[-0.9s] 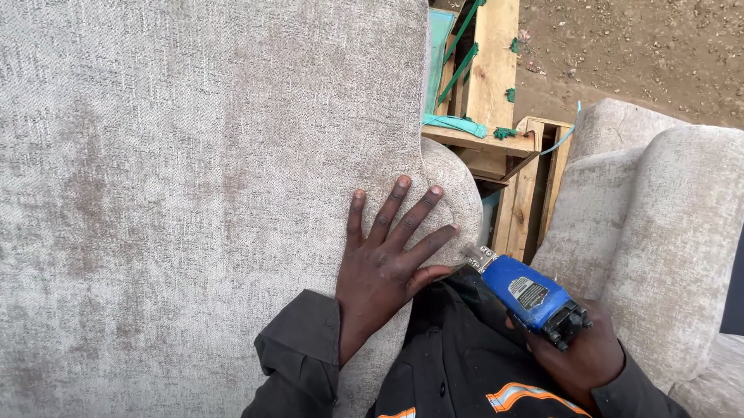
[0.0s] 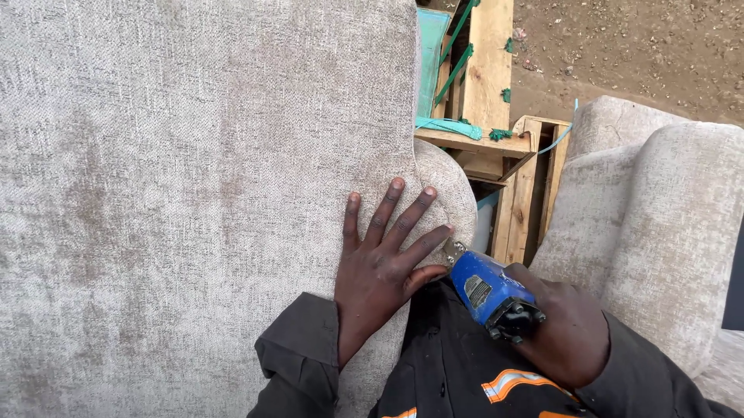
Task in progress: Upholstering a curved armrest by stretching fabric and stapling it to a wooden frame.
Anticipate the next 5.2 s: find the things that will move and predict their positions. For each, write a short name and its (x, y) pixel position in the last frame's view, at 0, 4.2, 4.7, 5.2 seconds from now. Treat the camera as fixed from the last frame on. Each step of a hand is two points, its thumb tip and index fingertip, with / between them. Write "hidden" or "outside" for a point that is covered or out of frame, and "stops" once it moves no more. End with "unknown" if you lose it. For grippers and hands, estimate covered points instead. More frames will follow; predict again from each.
left hand: (449, 268)/(452, 226) (404, 252)/(401, 257) (429, 262)/(439, 236) (438, 279)/(440, 183)

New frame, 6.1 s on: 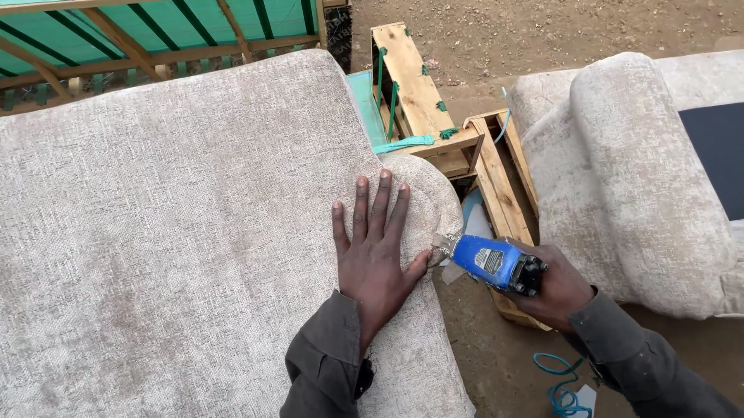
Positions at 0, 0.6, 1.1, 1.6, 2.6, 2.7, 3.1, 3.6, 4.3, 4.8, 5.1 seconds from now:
blue pneumatic staple gun: (491, 262) (482, 248) (487, 250) (501, 271) (491, 267) (491, 267) (489, 268) (485, 269) (488, 278) (482, 284) (476, 282)
left hand: (430, 254)/(406, 186) (431, 253)/(407, 185) (434, 253)/(413, 186) (430, 267)/(412, 190) (426, 268)/(411, 189) (425, 268)/(410, 189) (425, 268)/(410, 189) (422, 267)/(408, 189) (421, 276)/(412, 188) stops
right hand: (492, 285)/(487, 244) (490, 266)/(489, 265) (479, 272)/(485, 270) (479, 290)/(493, 310) (475, 284)/(491, 308) (476, 285)/(490, 305) (474, 287)/(482, 301) (478, 288)/(484, 290) (482, 298)/(490, 310) (477, 296)/(482, 299) (480, 300)/(479, 292)

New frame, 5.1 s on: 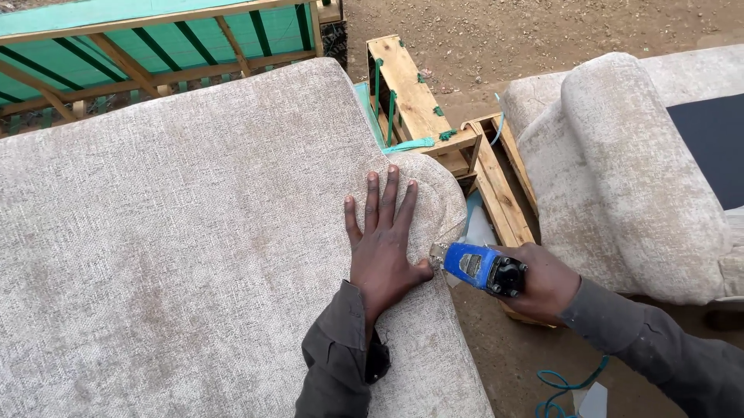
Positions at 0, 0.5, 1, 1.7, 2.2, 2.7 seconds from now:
right hand: (484, 282)/(482, 275) (476, 287)/(472, 269) (486, 299)/(493, 297) (494, 288)/(491, 276) (484, 287)/(475, 269) (472, 280)/(484, 277)

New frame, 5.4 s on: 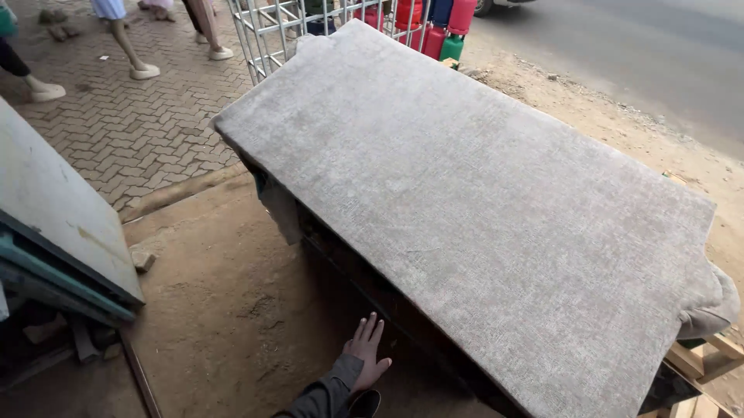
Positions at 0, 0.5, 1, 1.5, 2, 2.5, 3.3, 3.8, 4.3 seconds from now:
blue pneumatic staple gun: hidden hidden (291, 246) (259, 180) (239, 164) (197, 160) (300, 73) (333, 99) (321, 97)
left hand: (391, 359)/(380, 321) (290, 346)/(284, 323) (182, 252)/(178, 244) (198, 154)/(202, 152) (226, 116)/(218, 115) (215, 100)/(219, 102) (244, 135)/(242, 141) unknown

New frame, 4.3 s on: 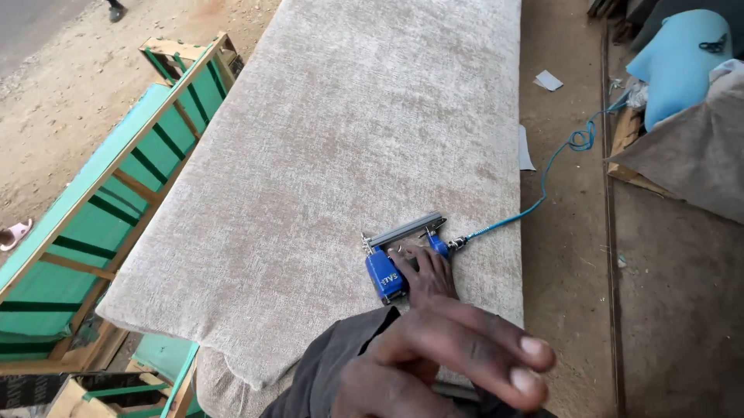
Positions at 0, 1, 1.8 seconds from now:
blue pneumatic staple gun: (399, 257) (416, 254) (416, 254)
left hand: outside (432, 396)/(457, 353) (503, 405)/(506, 402)
right hand: (408, 285)/(390, 252) (543, 390)/(534, 393) (537, 395)/(533, 409)

